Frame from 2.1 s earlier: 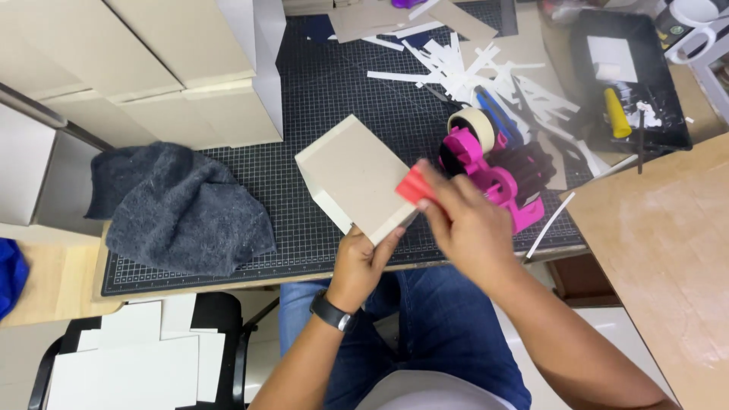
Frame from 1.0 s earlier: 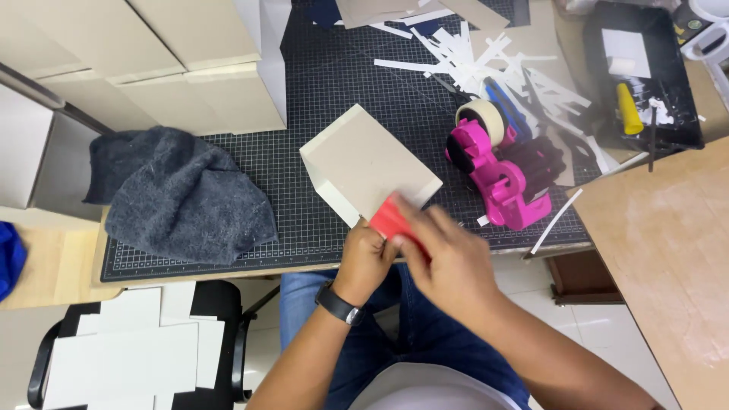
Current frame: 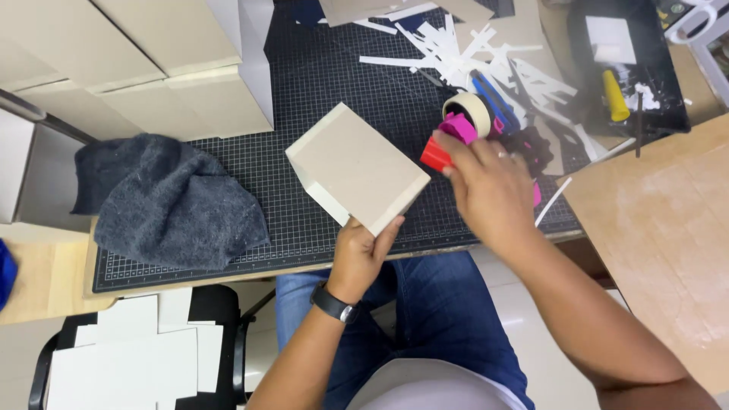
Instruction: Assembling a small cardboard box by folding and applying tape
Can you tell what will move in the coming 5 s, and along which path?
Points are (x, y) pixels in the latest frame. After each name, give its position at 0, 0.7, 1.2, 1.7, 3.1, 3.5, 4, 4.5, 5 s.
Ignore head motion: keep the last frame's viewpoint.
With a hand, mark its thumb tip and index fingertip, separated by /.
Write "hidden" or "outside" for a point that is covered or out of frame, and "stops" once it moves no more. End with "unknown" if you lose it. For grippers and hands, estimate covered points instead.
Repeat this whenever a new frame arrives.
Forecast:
assembled cardboard box: (355, 167) (352, 171) (353, 171) (355, 169) (354, 168) (358, 190) (387, 225) (321, 173) (344, 197)
red plastic scraper: (436, 155) (417, 192) (420, 199) (418, 171) (396, 198) (421, 174) (432, 140) (419, 192) (419, 191)
left hand: (403, 217)/(400, 219) (399, 223)/(396, 224) (401, 222)/(397, 225) (400, 221)/(395, 224) (404, 217)/(403, 218) (398, 223)/(405, 210) (372, 254)/(384, 222) (363, 220)/(360, 228) (302, 278)/(257, 264)
right hand: (445, 170)/(440, 139) (436, 184)/(419, 176) (439, 199)/(421, 190) (442, 170)/(425, 159) (407, 216)/(399, 180) (424, 191)/(436, 152) (434, 153)/(439, 118) (424, 198)/(426, 165) (371, 168)/(375, 145)

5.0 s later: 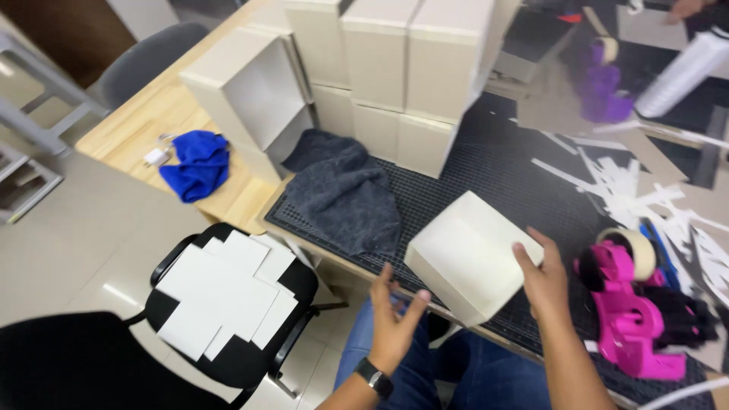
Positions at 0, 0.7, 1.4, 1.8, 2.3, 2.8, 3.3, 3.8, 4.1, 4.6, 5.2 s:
assembled cardboard box: (473, 257) (333, 279) (237, 187) stops
cross-shaped cardboard blank: (214, 296) (214, 296) (214, 296) (214, 296) (215, 295) (204, 289) (213, 343) (253, 278) (354, 242) (461, 247) (480, 257)
left hand: (424, 295)/(388, 265) (285, 324)/(236, 285) (239, 219)/(168, 192) (185, 248)/(167, 244) (256, 312)/(233, 338) (222, 320)/(218, 319) (182, 358)/(160, 367) (100, 359)/(21, 347) (228, 282)/(213, 250) (350, 250)/(342, 230) (373, 225)/(381, 217)
right hand: (517, 246)/(528, 231) (383, 274)/(391, 240) (431, 309)/(433, 274) (364, 281)/(362, 260) (317, 285)/(310, 243) (318, 283)/(312, 242) (268, 358)/(245, 312) (318, 237)/(317, 216) (445, 179)/(477, 194) (569, 185)/(571, 159) (574, 180)/(594, 155)

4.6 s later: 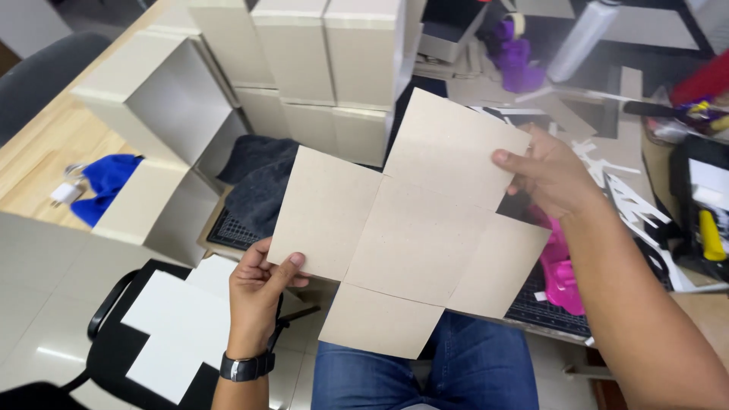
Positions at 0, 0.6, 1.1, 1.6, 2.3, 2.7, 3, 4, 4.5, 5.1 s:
red plastic scraper: hidden hidden hidden (488, 254) (508, 232) stops
cross-shaped cardboard blank: (408, 233) (435, 237) (430, 244) (380, 203) (452, 217) (461, 271) (452, 236) (474, 229) (450, 237) (471, 226)
left hand: (297, 258)/(286, 240) (316, 229)/(323, 219) (325, 235)/(324, 216) (281, 232)/(272, 224) (495, 345)/(495, 318) (362, 257)/(356, 212) (373, 226)/(373, 219) (497, 192)/(515, 179) (485, 266)/(511, 241) (477, 262)/(501, 240)
right hand: (494, 157)/(493, 131) (498, 151)/(513, 124) (491, 158)/(509, 134) (499, 232)/(496, 230) (480, 295)/(476, 283) (582, 287)/(580, 263) (539, 250)/(551, 239) (495, 275)/(513, 250) (479, 290)/(511, 255) (724, 282)/(725, 276)

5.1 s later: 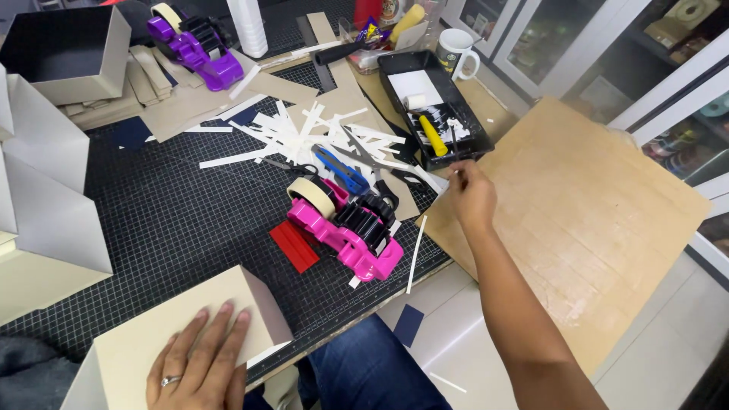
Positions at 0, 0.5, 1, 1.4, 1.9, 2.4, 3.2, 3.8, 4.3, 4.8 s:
cross-shaped cardboard blank: (182, 342) (186, 336) (203, 321) (205, 318) (187, 322) (180, 330) (179, 332) (184, 325) (193, 319) (199, 315)
thin glue brush: (457, 154) (486, 135) (491, 128) (487, 132) (498, 175) (341, 253) (344, 244) (359, 235) (367, 241) (364, 243)
left hand: (235, 355)/(243, 311) (223, 354)/(234, 316) (182, 329)/(176, 303) (192, 289)/(166, 291) (199, 259)/(155, 280) (198, 253)/(156, 275) (198, 256)/(156, 278) (198, 254)/(159, 276) stops
right hand: (454, 176)/(452, 172) (488, 125)/(481, 128) (491, 118)/(484, 125) (483, 124)/(480, 130) (473, 161)/(470, 165) (331, 255)/(320, 256) (334, 241)/(323, 247) (358, 228)/(347, 236) (361, 229)/(351, 243) (363, 232)/(351, 245)

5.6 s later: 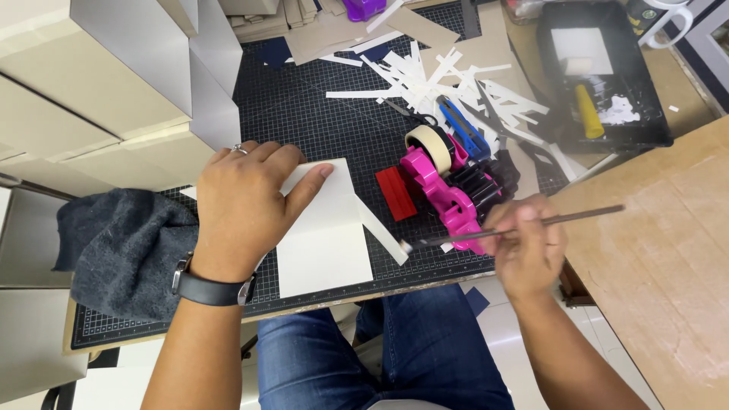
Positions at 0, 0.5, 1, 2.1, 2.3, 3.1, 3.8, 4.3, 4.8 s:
cross-shaped cardboard blank: (319, 225) (322, 227) (324, 226) (326, 225) (327, 225) (329, 226) (311, 220) (307, 216) (290, 207)
thin glue brush: (513, 228) (519, 228) (526, 236) (488, 217) (529, 229) outside (618, 154) stops
left hand: (328, 168)/(290, 176) (327, 168)/(291, 174) (327, 168)/(290, 177) (328, 168)/(287, 178) (327, 167)/(289, 176) (321, 172)/(288, 179) (317, 180)/(298, 162) (319, 173)/(289, 130) (327, 247)/(355, 211)
right hand: (524, 208)/(503, 229) (536, 209)/(516, 227) (544, 214)/(526, 235) (504, 201)/(486, 216) (551, 205)/(529, 224) outside/(710, 179) (562, 226)/(561, 226) (379, 291)/(361, 191) (364, 309)/(363, 209)

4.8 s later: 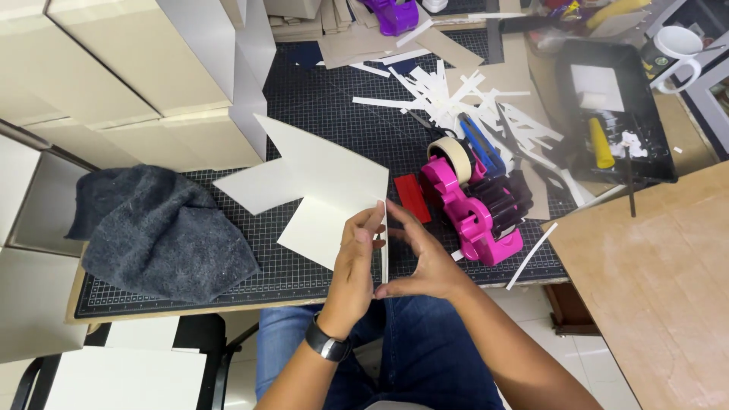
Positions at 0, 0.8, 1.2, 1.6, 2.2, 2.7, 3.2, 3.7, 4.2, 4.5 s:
cross-shaped cardboard blank: (321, 194) (320, 198) (320, 192) (321, 195) (322, 194) (342, 221) (324, 202) stops
left hand: (358, 232)/(382, 205) (340, 275)/(384, 263) (290, 282)/(332, 284) (222, 271)/(217, 260) (212, 263)/(154, 244) (354, 176)/(373, 146) (355, 235)/(378, 196) (356, 243)/(382, 200) (353, 247)/(381, 202) (353, 249)/(380, 205)
right hand: (379, 301)/(387, 205) (373, 289)/(386, 200) (377, 287)/(386, 200) (377, 293)/(388, 196) (375, 296)/(388, 200) (376, 287)/(391, 197) (367, 269)/(398, 183) (365, 267)/(397, 196) (364, 267)/(395, 203) (364, 267)/(394, 204)

